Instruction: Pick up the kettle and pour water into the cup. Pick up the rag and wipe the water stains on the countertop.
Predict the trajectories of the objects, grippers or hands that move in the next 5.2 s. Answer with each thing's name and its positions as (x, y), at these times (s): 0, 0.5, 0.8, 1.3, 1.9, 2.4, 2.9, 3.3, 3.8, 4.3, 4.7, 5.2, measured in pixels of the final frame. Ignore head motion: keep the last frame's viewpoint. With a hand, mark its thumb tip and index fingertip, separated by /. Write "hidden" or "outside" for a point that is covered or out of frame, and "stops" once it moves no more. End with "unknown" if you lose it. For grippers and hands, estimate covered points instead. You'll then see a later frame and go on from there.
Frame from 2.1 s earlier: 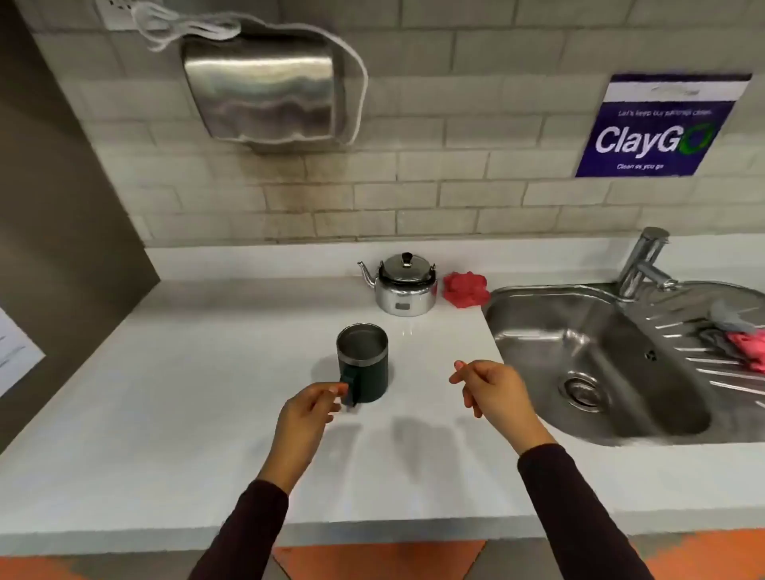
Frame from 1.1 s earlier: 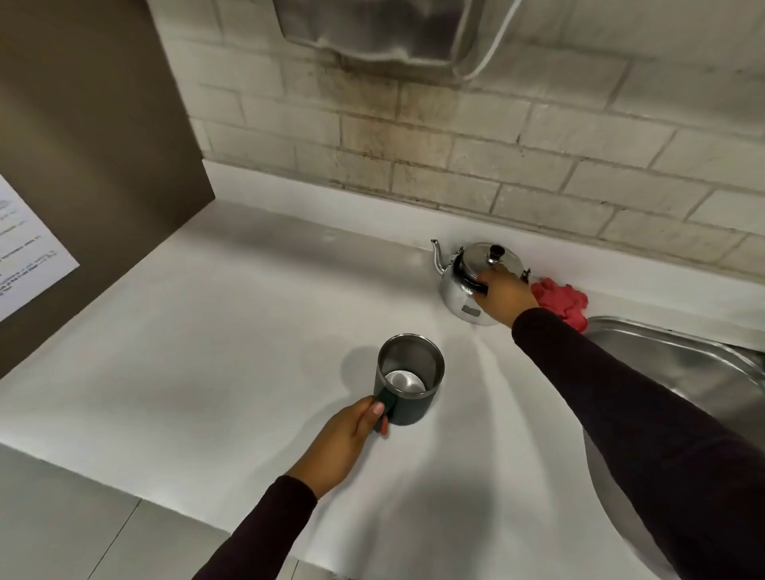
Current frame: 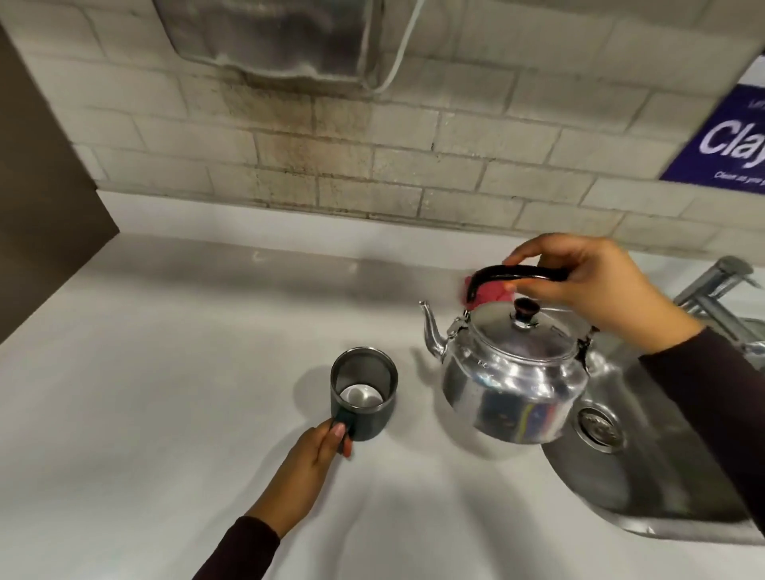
silver kettle with black handle: (515, 372) (540, 430) (531, 429) (538, 422) (553, 428) (565, 425) (564, 419) (531, 435) (507, 347) (454, 297) (422, 291) (423, 285)
left hand: (337, 422)/(348, 453) (340, 422)/(347, 454) (340, 420)/(348, 454) (339, 422)/(346, 456) (340, 421)/(345, 456) (339, 422)/(345, 454) (340, 421)/(346, 455) (321, 407)/(331, 426) (298, 373)/(309, 398) (310, 372)/(319, 396) (280, 355)/(292, 377) (428, 266)/(439, 293)
right hand: (506, 289)/(505, 268) (473, 355)/(455, 333) (456, 359)/(439, 339) (450, 352)/(436, 327) (452, 354)/(435, 328) (451, 347)/(434, 321) (445, 342)/(432, 319) (507, 366)/(501, 341) (523, 273)/(540, 275) (455, 243)/(464, 241) (417, 268)/(422, 263) (472, 314)/(465, 307)

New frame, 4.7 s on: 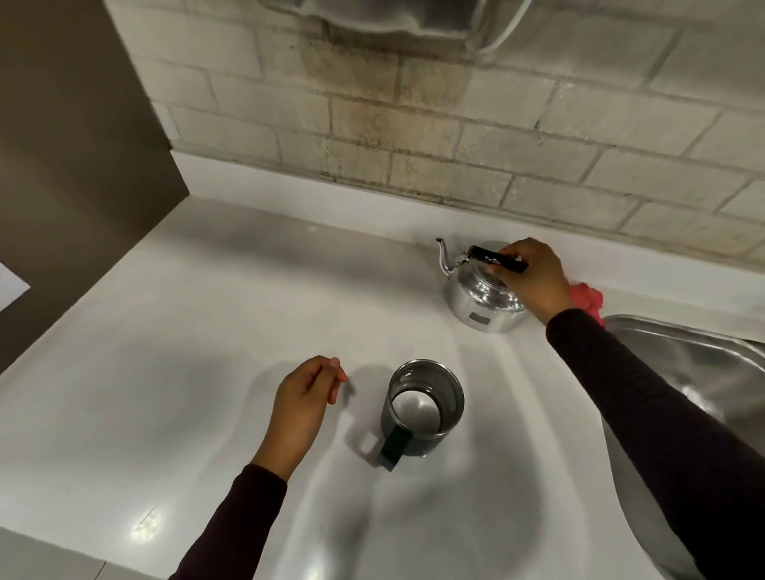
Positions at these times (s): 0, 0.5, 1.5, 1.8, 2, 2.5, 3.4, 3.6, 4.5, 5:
dark green metal mug: (422, 408) (422, 408) (422, 408) (422, 408) (422, 408) (421, 410) (510, 419) (535, 428) (547, 412) (436, 412)
red rag: (585, 301) (585, 301) (590, 321) (646, 415) (557, 433) (321, 440) (360, 406) (421, 414) (469, 469) (316, 411)
left hand: (331, 360)/(343, 386) (523, 289)/(538, 327) (594, 312)/(589, 296) (651, 399)/(673, 380) (552, 409)/(566, 387) (310, 422)/(312, 397) (351, 403)/(363, 382) (428, 409)/(454, 386) (485, 498)/(506, 461) (328, 430)/(335, 407)
right hand: (488, 271)/(495, 265) (551, 333)/(543, 324) (677, 431)/(665, 424) (631, 433)/(619, 424) (554, 444)/(543, 439) (400, 461)/(436, 378) (467, 456)/(523, 388) (490, 467)/(546, 397) (504, 448)/(562, 382) (407, 451)/(450, 387)

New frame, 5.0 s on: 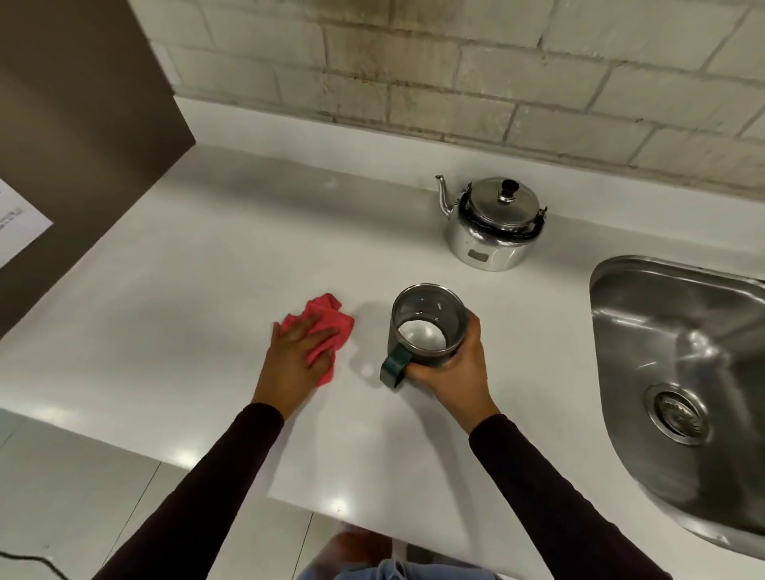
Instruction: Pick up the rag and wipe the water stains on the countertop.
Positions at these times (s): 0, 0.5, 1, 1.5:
dark green metal mug: (426, 329) (415, 325) stops
red rag: (319, 335) (359, 415) (530, 397) (614, 252)
left hand: (328, 350)/(336, 332) (353, 449)/(373, 426) (522, 403)/(550, 388) (607, 258)/(627, 246)
right hand: (397, 365)/(441, 306) (389, 368)/(434, 301) (579, 382)/(570, 360) (675, 348)/(668, 333)

